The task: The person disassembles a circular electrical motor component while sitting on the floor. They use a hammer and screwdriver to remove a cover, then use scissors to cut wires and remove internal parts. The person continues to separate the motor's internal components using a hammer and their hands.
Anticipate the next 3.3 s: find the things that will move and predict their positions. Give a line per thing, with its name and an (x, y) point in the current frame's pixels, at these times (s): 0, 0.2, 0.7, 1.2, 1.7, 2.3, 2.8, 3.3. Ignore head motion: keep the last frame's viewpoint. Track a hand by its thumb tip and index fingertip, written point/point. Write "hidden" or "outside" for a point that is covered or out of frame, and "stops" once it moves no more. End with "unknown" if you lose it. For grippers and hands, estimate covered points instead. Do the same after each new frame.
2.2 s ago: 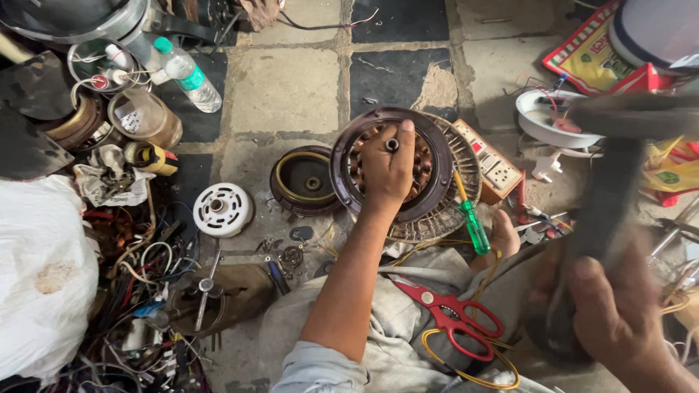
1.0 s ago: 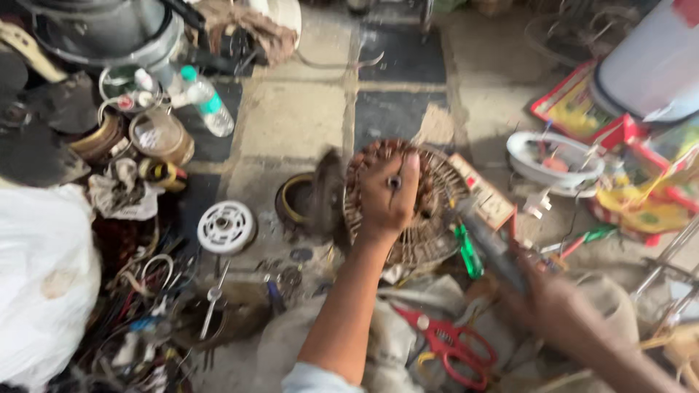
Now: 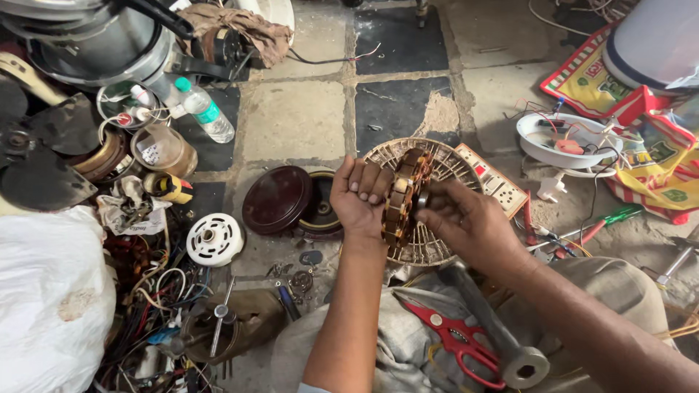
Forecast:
copper-wound motor stator with shaft: (405, 198) (405, 198) (417, 191) (402, 233) (413, 232) (417, 235) (419, 235) (420, 219)
left hand: (347, 155)/(351, 187) (348, 156)/(352, 189) (366, 161)/(386, 168) (379, 211)/(412, 194) (391, 210)/(423, 197) (392, 213)/(421, 189) (399, 215)/(426, 206) (395, 202)/(424, 195)
right hand: (420, 215)/(430, 191) (422, 213)/(429, 191) (427, 205)/(436, 188) (409, 249)/(425, 222) (428, 255)/(431, 218) (433, 249)/(440, 232) (431, 258)/(437, 224) (439, 227)/(447, 224)

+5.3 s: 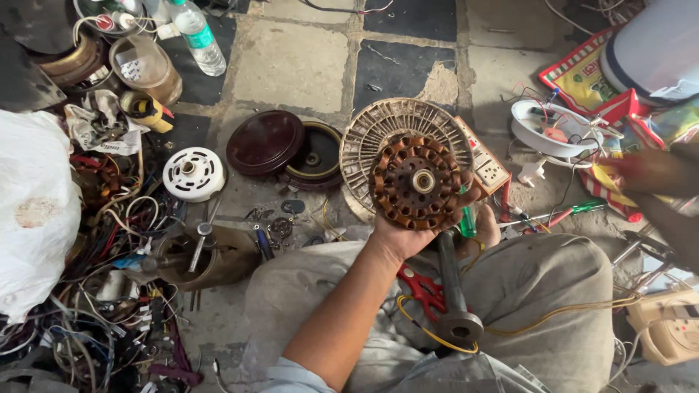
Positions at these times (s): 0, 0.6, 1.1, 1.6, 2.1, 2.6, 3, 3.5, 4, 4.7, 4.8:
copper-wound motor stator with shaft: (417, 182) (419, 182) (419, 179) (421, 178) (399, 187) (409, 190) (433, 183) (424, 182) (460, 178) (449, 169) (445, 169)
small oil bottle with red nozzle: (636, 171) (450, 146) (462, 146) hidden hidden hidden hidden hidden hidden hidden hidden
left hand: (397, 158)/(449, 154) (396, 156)/(450, 153) (396, 155)/(447, 149) (403, 157)/(453, 156) (384, 158)/(437, 157) (393, 163)/(448, 168) (416, 169)/(444, 166) (416, 166)/(438, 161) (410, 154)/(416, 142) (398, 150)/(398, 139) (396, 144)/(396, 145)
right hand: (620, 206)/(645, 175) (497, 152)/(483, 122) (504, 153)/(496, 121) (589, 316)/(616, 305) (595, 334)/(615, 323) (587, 328)/(602, 316) (458, 224)/(477, 191) (436, 205)/(432, 186) (482, 172)/(468, 163) (468, 168)/(463, 165) (464, 169)/(460, 164)

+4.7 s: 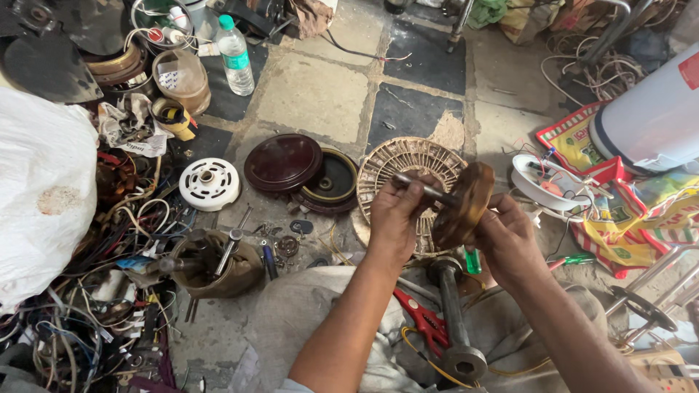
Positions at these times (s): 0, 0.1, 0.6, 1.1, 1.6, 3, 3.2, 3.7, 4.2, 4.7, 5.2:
copper-wound motor stator with shaft: (463, 206) (460, 206) (460, 204) (455, 202) (433, 216) (434, 213) (442, 211) (435, 206) (436, 202) (448, 200) (443, 201)
left hand: (418, 185)/(418, 175) (415, 179)/(415, 180) (416, 180)/(411, 173) (408, 182)/(410, 174) (414, 187)/(450, 185) (411, 191)/(434, 188) (405, 195)/(415, 182) (406, 178)/(407, 172) (401, 175)/(400, 178) (406, 179)/(410, 176) (403, 181)/(407, 179)
right hand: (481, 208)/(475, 204) (478, 208)/(473, 204) (476, 204)/(471, 203) (460, 219)/(472, 203) (444, 236)/(447, 211) (454, 214)/(442, 222) (456, 212)/(440, 215) (448, 211)/(440, 210) (448, 214)/(451, 198) (457, 214)/(461, 200) (453, 221)/(463, 198)

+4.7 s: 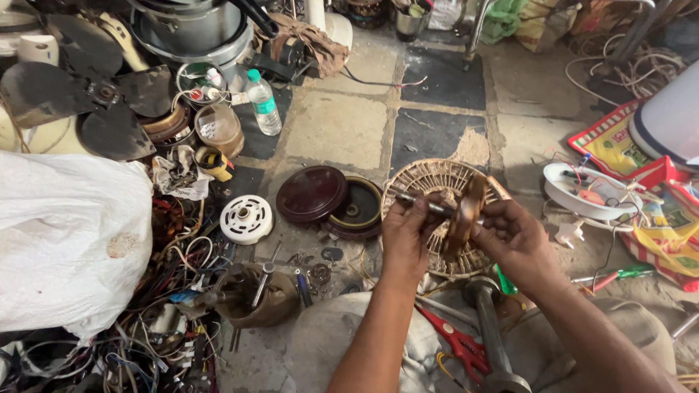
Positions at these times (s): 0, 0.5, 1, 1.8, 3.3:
copper-wound motor stator with shaft: (464, 217) (460, 219) (441, 234) (445, 238) (409, 206)
left hand: (420, 199)/(424, 195) (418, 201)/(422, 198) (422, 203)/(455, 196) (428, 210)/(452, 201) (391, 195)/(420, 189)
right hand: (475, 231)/(478, 215) (471, 238)/(480, 214) (445, 248)/(463, 234) (457, 239)/(459, 253) outside

